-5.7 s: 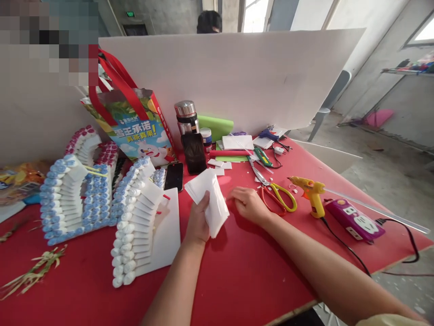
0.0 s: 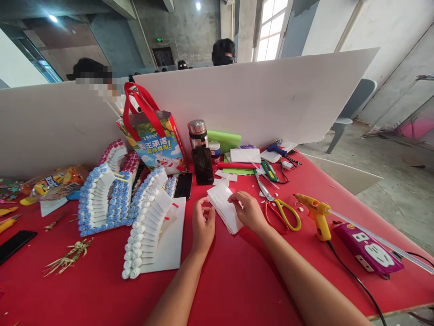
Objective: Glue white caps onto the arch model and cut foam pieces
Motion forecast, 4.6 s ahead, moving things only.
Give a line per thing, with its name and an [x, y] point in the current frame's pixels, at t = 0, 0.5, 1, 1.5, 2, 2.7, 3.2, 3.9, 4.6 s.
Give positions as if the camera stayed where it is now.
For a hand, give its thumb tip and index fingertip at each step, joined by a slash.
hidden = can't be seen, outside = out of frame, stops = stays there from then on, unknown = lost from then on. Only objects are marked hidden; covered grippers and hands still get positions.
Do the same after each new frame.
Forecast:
right hand: [235, 201]/[231, 205] [226, 211]/[229, 210] [230, 208]/[230, 211] [224, 210]/[225, 212] [225, 209]/[226, 210] [228, 208]/[228, 210] [227, 212]/[226, 213] [222, 211]/[226, 207] [236, 204]/[239, 203]

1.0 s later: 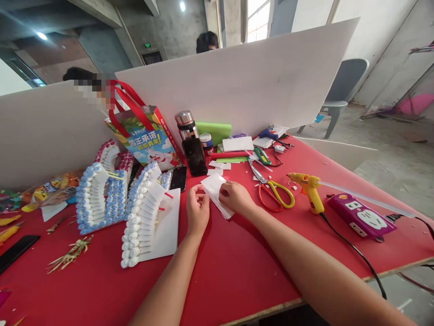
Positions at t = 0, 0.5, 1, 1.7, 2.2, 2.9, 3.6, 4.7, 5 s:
single white tissue sheet: [214, 186] [212, 184] [214, 184] [215, 186] [214, 185] [214, 183] [216, 175] [231, 209] [231, 204]
left hand: [207, 194]/[204, 188] [205, 195]/[200, 189] [207, 195]/[203, 188] [206, 194]/[201, 188] [205, 194]/[201, 188] [210, 197]/[205, 188] [206, 191]/[201, 184] [213, 195]/[215, 194] [211, 197]/[213, 194]
right hand: [223, 194]/[223, 197] [217, 196]/[218, 198] [219, 195]/[219, 197] [221, 194]/[221, 196] [220, 198]/[220, 199] [216, 198]/[219, 193] [226, 187]/[228, 185] [221, 198]/[224, 195] [226, 190]/[223, 188]

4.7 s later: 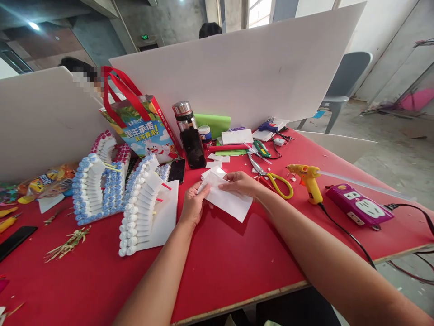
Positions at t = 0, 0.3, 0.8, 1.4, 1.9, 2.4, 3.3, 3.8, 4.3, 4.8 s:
single white tissue sheet: [229, 199] [229, 194] [226, 195] [231, 198] [230, 193] [230, 193] [231, 192] [239, 205] [242, 205] [244, 201]
left hand: [211, 185]/[213, 185] [209, 187]/[211, 184] [202, 188]/[213, 182] [214, 188]/[217, 188] [210, 189]/[213, 184] [209, 185]/[213, 185] [214, 188]/[216, 183] [216, 196]/[218, 195] [218, 197]/[219, 198] [220, 194]/[219, 191]
right hand: [219, 189]/[222, 186] [224, 180]/[221, 179] [226, 181]/[223, 183] [223, 182]/[219, 179] [227, 183]/[223, 182] [228, 183]/[225, 184] [229, 188]/[225, 184] [234, 173]/[226, 185] [216, 203]/[221, 210] [219, 195]/[227, 202]

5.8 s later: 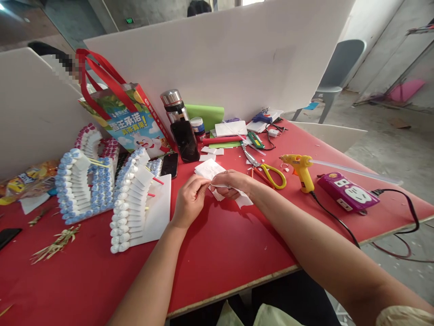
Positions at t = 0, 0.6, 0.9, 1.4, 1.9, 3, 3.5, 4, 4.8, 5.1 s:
single white tissue sheet: [233, 196] [235, 200] [234, 201] [232, 203] [231, 204] [226, 198] [225, 197] [226, 195] [226, 198] [222, 204]
left hand: [208, 186]/[212, 184] [213, 192]/[211, 201] [211, 193]/[208, 199] [206, 186]/[206, 196] [210, 184]/[209, 193] [209, 183]/[213, 177] [208, 183]/[211, 180] [207, 180]/[208, 179] [209, 182]/[209, 181] [208, 184]/[211, 182]
right hand: [214, 184]/[213, 189] [217, 191]/[222, 196] [216, 190]/[220, 196] [214, 187]/[217, 193] [213, 185]/[216, 188] [210, 180]/[211, 182] [209, 176]/[214, 181] [210, 179]/[208, 181] [211, 182]/[214, 184] [211, 182]/[212, 186]

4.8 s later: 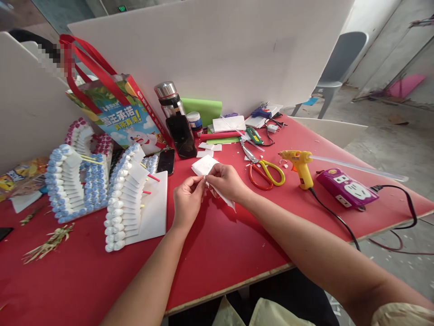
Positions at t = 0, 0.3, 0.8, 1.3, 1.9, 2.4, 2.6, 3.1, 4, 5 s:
right hand: [208, 179]/[211, 181] [208, 179]/[209, 183] [207, 178]/[209, 181] [208, 168]/[213, 174] [204, 179]/[211, 181] [205, 178]/[208, 185] [208, 177]/[210, 182] [205, 180]/[209, 183] [212, 165]/[207, 175] [206, 181]/[209, 185]

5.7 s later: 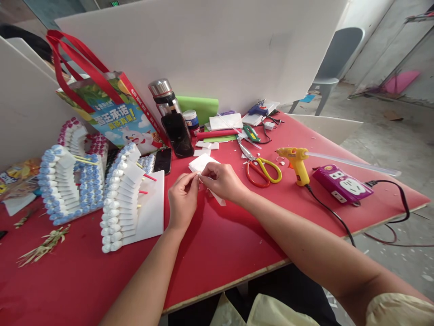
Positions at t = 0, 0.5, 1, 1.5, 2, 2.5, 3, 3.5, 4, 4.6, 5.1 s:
single white tissue sheet: [218, 197] [218, 191] [216, 188] [218, 196] [216, 186] [214, 190] [211, 192] [212, 190] stops
right hand: [202, 179]/[206, 182] [201, 177]/[204, 181] [200, 178]/[209, 178] [201, 179]/[207, 179] [201, 173]/[200, 178] [200, 179]/[207, 180] [203, 178]/[206, 183] [203, 177]/[207, 182] [204, 179]/[208, 181] [205, 164]/[200, 176] [198, 175]/[198, 184]

